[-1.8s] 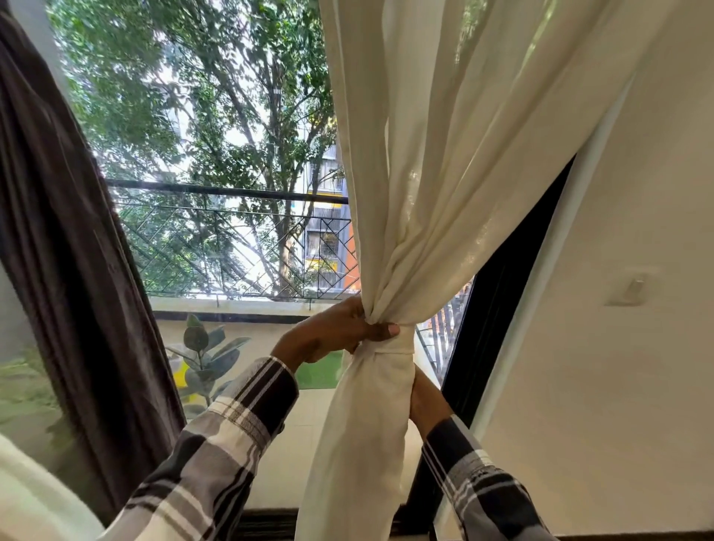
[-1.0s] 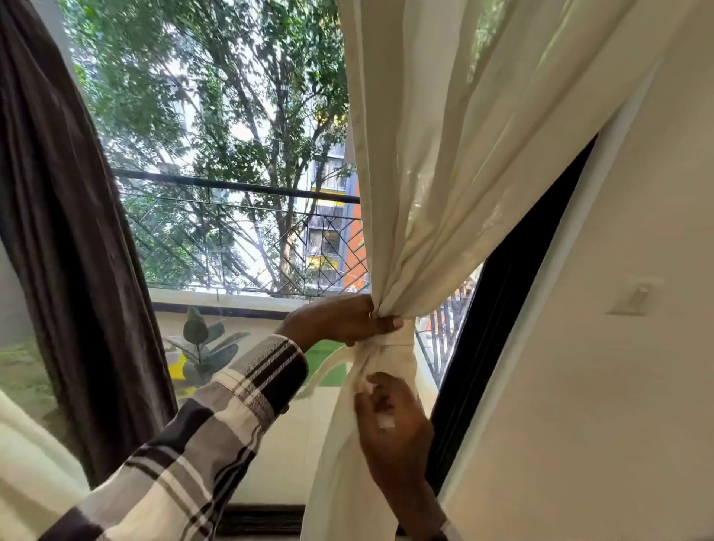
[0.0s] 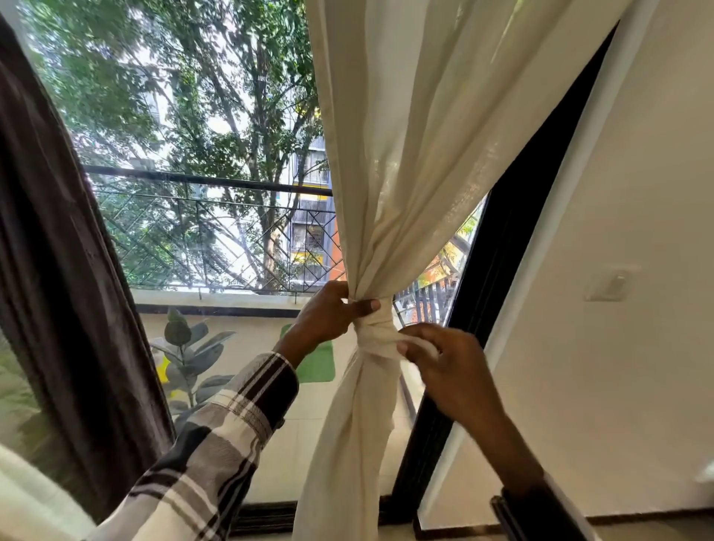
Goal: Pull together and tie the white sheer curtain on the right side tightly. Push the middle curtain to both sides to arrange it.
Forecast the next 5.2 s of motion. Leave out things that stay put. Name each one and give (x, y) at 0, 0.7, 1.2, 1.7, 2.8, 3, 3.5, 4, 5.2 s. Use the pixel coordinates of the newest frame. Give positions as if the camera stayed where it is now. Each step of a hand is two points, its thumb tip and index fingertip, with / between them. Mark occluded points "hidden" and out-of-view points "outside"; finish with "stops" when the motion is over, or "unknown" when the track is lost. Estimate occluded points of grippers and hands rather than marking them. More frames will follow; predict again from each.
white sheer curtain: (396, 229) (411, 245) (409, 240) (416, 236) (411, 223) (412, 220) (408, 199) (469, 20) (469, 20)
white fabric tieback strap: (382, 335) (385, 339) (375, 332) (386, 320) (381, 307) (381, 307) (356, 298) (296, 300) hidden
left hand: (382, 301)/(372, 302) (381, 324)/(385, 314) (380, 316)/(388, 313) (386, 322)/(390, 309) (374, 302)/(376, 297) (374, 306)/(372, 301) (346, 298)/(347, 247) (215, 185)/(215, 109) unknown
right hand: (401, 345)/(396, 339) (384, 319)/(365, 320) (390, 322)/(393, 319) (387, 311)/(392, 309) (381, 304)/(384, 298) (384, 304)/(384, 296) (379, 274)/(385, 268) (244, 142)/(285, 113) unknown

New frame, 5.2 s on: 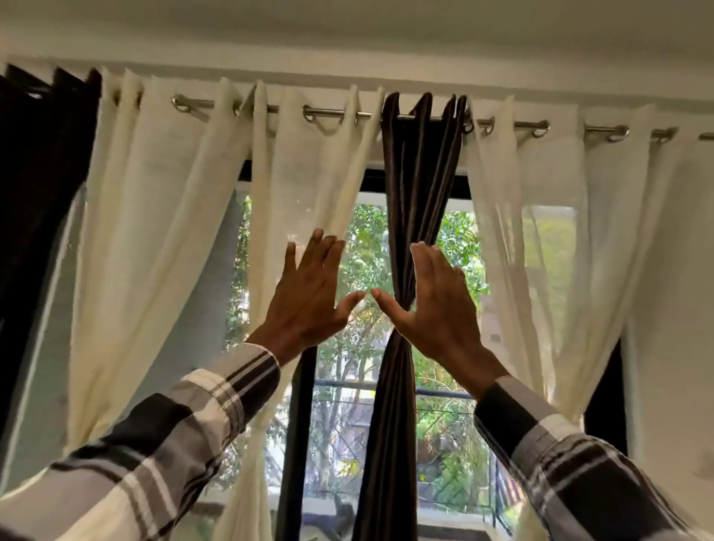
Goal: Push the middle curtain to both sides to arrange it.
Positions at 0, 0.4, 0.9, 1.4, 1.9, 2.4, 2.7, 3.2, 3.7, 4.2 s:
white sheer curtain: (145, 290) (145, 290) (145, 290) (145, 290) (145, 290) (168, 240) (156, 231) (77, 229) (19, 227) outside
dark brown curtain: (28, 245) (28, 245) (28, 245) (28, 245) (28, 245) (28, 245) (28, 245) outside outside outside
left hand: (365, 287)/(339, 236) (210, 246)/(190, 186) (153, 265)/(132, 211) (151, 270)/(135, 235) (153, 273)/(139, 237) (173, 268)/(171, 228) (143, 250)/(147, 219) (46, 221)/(41, 194) outside outside
right hand: (378, 288)/(416, 248) (228, 250)/(294, 197) (154, 262)/(206, 215) (153, 269)/(186, 236) (149, 254)/(178, 232) (178, 219)/(205, 202) (141, 194)/(166, 174) (37, 181)/(55, 163) outside outside

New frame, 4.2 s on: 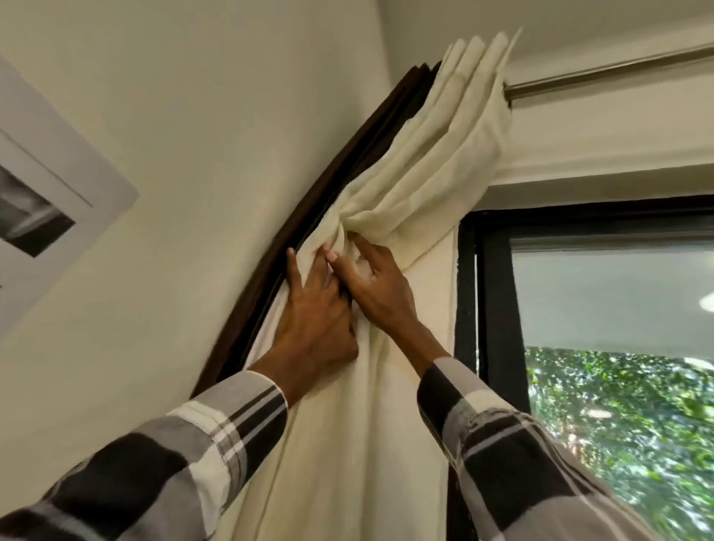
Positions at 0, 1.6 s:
dark brown curtain: (262, 296) (508, 233)
left hand: (369, 319)/(365, 259) (461, 305)/(451, 248)
right hand: (336, 250)/(352, 228) (441, 289)/(436, 260)

